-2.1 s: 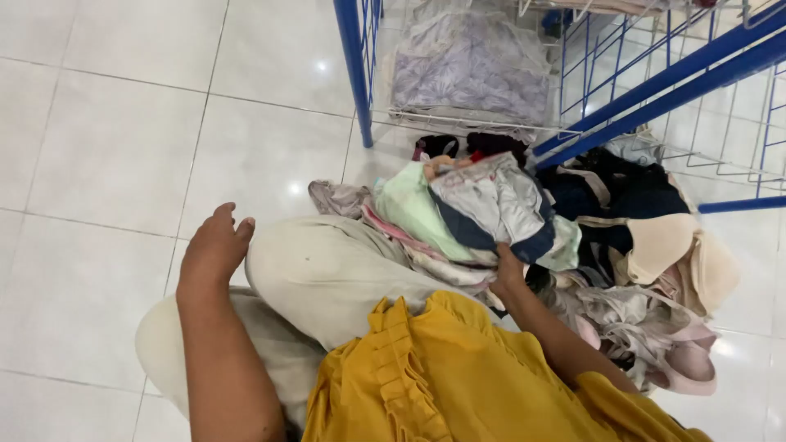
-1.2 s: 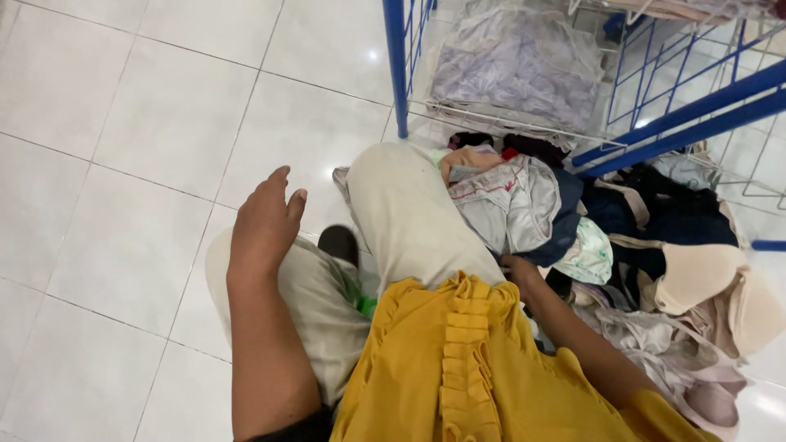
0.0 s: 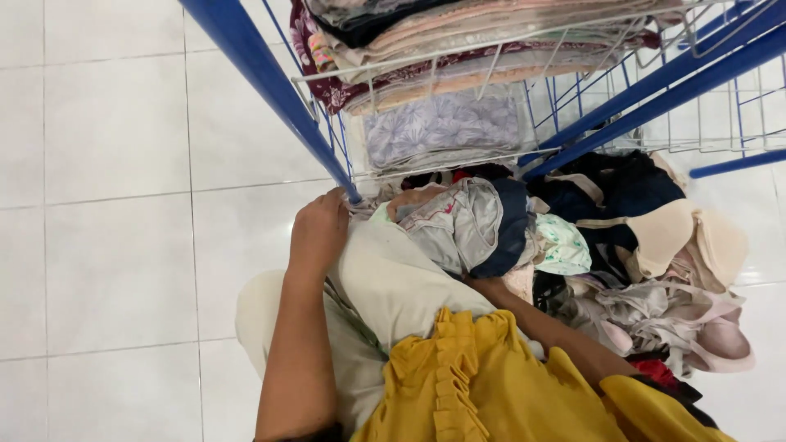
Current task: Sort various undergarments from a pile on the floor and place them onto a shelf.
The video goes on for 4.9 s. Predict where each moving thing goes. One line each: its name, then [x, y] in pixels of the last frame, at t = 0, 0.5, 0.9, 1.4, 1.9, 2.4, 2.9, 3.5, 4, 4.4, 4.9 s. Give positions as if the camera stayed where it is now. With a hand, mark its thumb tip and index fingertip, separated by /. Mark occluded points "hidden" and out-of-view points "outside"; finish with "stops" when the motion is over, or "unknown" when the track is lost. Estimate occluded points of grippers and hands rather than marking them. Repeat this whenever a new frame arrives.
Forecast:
light grey panties with pink trim: [457, 223] [457, 223] [457, 223] [457, 223] [450, 246] [373, 391] [307, 316] [303, 301] [226, 317] [290, 315] [307, 292]
navy panties with grey lace: [508, 233] [511, 242] [508, 289] [490, 326] stops
left hand: [344, 209]/[343, 193] [330, 221]/[333, 206] [262, 261]/[264, 248] [264, 268]/[268, 256] [274, 277]/[274, 263] [320, 335]/[319, 270] [250, 375]/[224, 361] [239, 371]/[235, 362] [152, 423]/[129, 408] [264, 414]/[250, 385] [282, 362]/[263, 337]
right hand: [458, 265]/[467, 269] [465, 263]/[468, 267] [492, 307]/[502, 316] [503, 281]/[526, 290] [479, 227]/[477, 219] [395, 312]/[372, 305] [364, 297]/[360, 272] [417, 285]/[392, 282] [376, 267]/[340, 273] [397, 298]/[372, 293] [478, 220]/[478, 213]

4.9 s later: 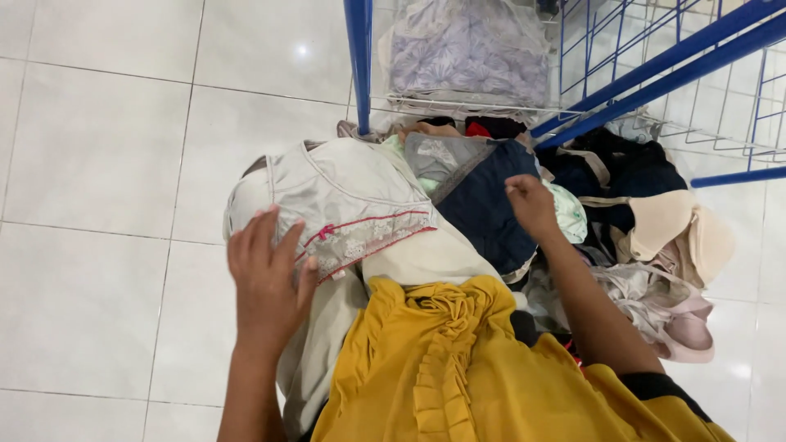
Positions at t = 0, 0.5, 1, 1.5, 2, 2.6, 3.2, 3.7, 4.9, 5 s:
navy panties with grey lace: [489, 209] [489, 209] [506, 197] [534, 188] [562, 209] [426, 213] [316, 132] [313, 213] [343, 179] [343, 179]
cream panties: hidden hidden hidden [516, 248] [516, 248] [516, 248] [516, 248] [516, 248] [516, 248] [529, 169]
left hand: [312, 253]/[297, 223] [330, 236]/[327, 216] [331, 232]/[328, 215] [323, 236]/[322, 221] [451, 183]/[429, 116] [286, 213]/[288, 204] [54, 118]/[51, 97] [230, 306]/[229, 282] [326, 203]/[317, 179] [317, 202]/[313, 181]
right hand: [510, 188]/[511, 182] [438, 223]/[434, 206] [437, 229]/[434, 221] [577, 175]/[576, 153] [696, 70]/[654, 119] [605, 59]/[592, 28] outside [432, 203]/[421, 200] [489, 208]/[495, 208] [488, 196]/[496, 198]

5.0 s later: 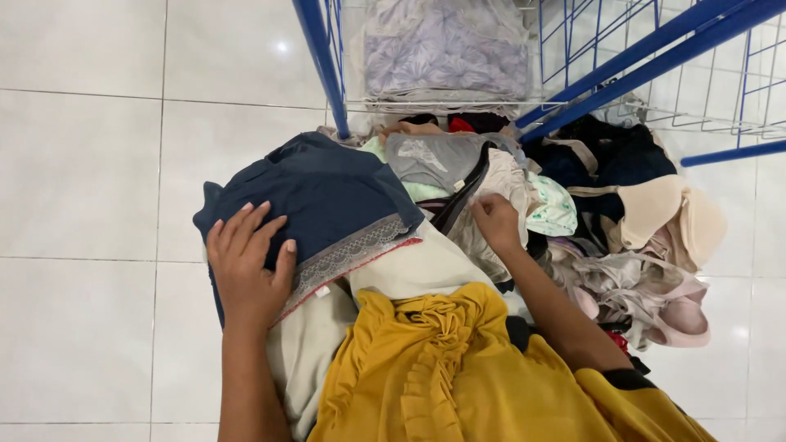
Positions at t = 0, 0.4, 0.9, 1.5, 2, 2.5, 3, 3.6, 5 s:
cream panties: [501, 190] [508, 195] [520, 232] [451, 261] [254, 297] [242, 231] [283, 249] [291, 245] [291, 245]
beige and grey panties: hidden hidden [488, 226] [488, 226] [488, 226] [488, 226] [488, 226] [488, 190] [477, 235]
left hand: [289, 241]/[283, 219] [286, 241]/[280, 222] [281, 249]/[277, 230] [386, 251]/[361, 206] [139, 231]/[152, 184] [206, 323]/[209, 274] [249, 338]/[239, 303] [256, 349]/[259, 315] [426, 217]/[428, 180]
right hand: [472, 202]/[481, 203] [478, 209]/[488, 201] [550, 185]/[536, 179] [487, 168]/[481, 161] [413, 127]/[383, 99] [396, 190]/[346, 166] [402, 222]/[355, 190] [481, 227]/[490, 197] [499, 206]/[500, 192]

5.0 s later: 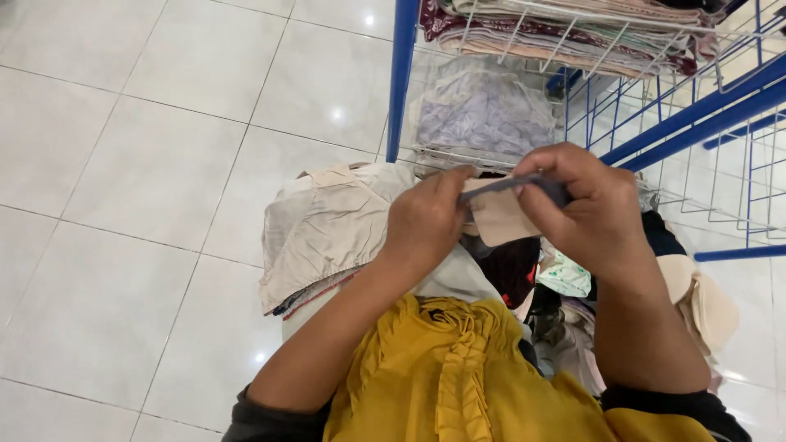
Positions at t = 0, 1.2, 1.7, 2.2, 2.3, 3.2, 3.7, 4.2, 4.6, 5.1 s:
beige and grey panties: [504, 206] [355, 85] [330, 224] [341, 229] [340, 227] [341, 217] stops
maroon and black panties: [506, 268] [506, 268] [506, 268] [506, 268] [506, 268] [506, 268] [491, 251] [509, 253] [537, 215] [383, 296]
left hand: [462, 201]/[469, 169] [142, 92]/[157, 48] [241, 313]/[250, 284] [251, 322]/[264, 295] [254, 324]/[263, 291] [292, 228]/[279, 202] [291, 229]/[278, 205] [287, 229]/[274, 204] [291, 233]/[276, 209] [363, 295]/[360, 258]
right hand: [523, 184]/[525, 172] [548, 36]/[527, 13] [449, 224]/[431, 212] [463, 236]/[443, 225] [455, 245]/[436, 228] [390, 207]/[395, 177] [475, 223]/[500, 233] [533, 239]/[525, 232] [557, 201]/[546, 196] [430, 308]/[396, 268]

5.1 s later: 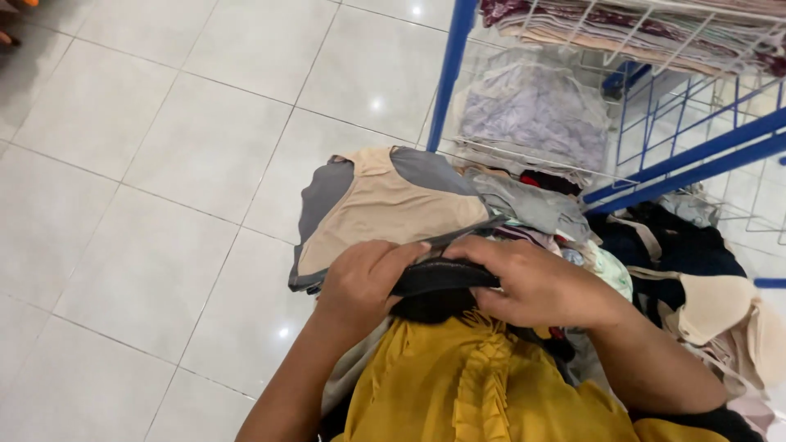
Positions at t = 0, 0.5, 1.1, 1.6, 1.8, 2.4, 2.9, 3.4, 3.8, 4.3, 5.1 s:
maroon and black panties: [436, 280] [391, 228] [376, 209] [385, 205] [374, 208] stops
white panties with peach waistband: hidden hidden hidden hidden hidden hidden [550, 225] [531, 241] [544, 242] [533, 243] [615, 174]
lavender panties: hidden hidden hidden hidden hidden hidden [597, 176] [546, 263] stops
grey panties with white print: [528, 206] [528, 206] [528, 206] [528, 206] [528, 206] [524, 191] [620, 225] [596, 268] stops
tan panties: [482, 164] [482, 164] [482, 164] [482, 164] [482, 164] [482, 164] [535, 169] hidden hidden hidden [587, 278]
left hand: [412, 278]/[415, 239] [303, 214]/[291, 196] [317, 289]/[316, 264] [294, 257]/[315, 245] [376, 221]/[366, 184] [373, 225]/[365, 195] [368, 223]/[359, 196] [373, 223]/[367, 196] [367, 225]/[360, 198] [369, 223]/[362, 195] [503, 241]/[499, 216]
right hand: [478, 298]/[446, 254] [505, 189]/[482, 174] [468, 228]/[442, 200] [493, 203]/[469, 176] [422, 211]/[427, 168] [514, 218]/[518, 203] [623, 215]/[613, 197] [551, 237]/[551, 225] [494, 217]/[495, 211] [555, 210]/[543, 206] [727, 157]/[679, 111]

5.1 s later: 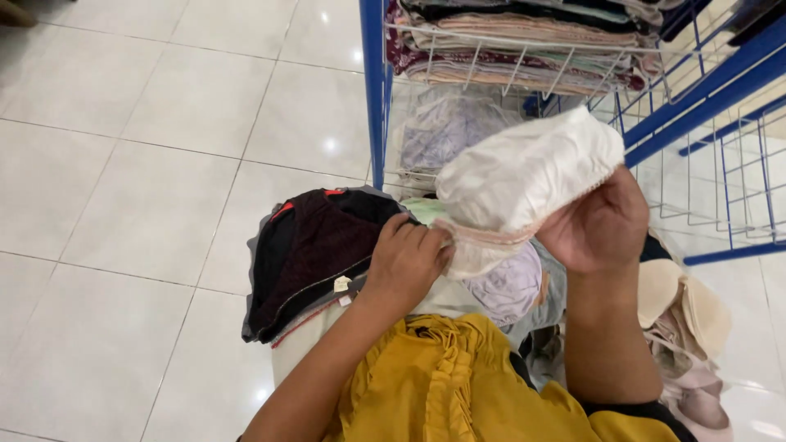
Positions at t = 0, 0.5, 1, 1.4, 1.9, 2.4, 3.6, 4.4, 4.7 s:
white panties with peach waistband: [522, 184] [509, 224] [391, 144] [344, 213] [336, 221] stops
lavender panties: [506, 285] [506, 285] [506, 285] [506, 285] [506, 285] [483, 249] [489, 209] [447, 287] [451, 283]
left hand: [448, 255]/[440, 233] [451, 297]/[469, 285] [269, 174]/[277, 144] [265, 298]/[277, 269] [265, 316]/[279, 283] [293, 299]/[305, 269] [370, 258]/[376, 230] [431, 317]/[440, 305] [421, 309]/[435, 294]
right hand: [604, 160]/[559, 127] [608, 161]/[576, 151] [519, 49]/[480, 35] [442, 221]/[436, 219] [434, 237]/[433, 223] [486, 226]/[490, 224] [511, 183]/[489, 172] [427, 282]/[408, 284] [466, 268]/[448, 253]

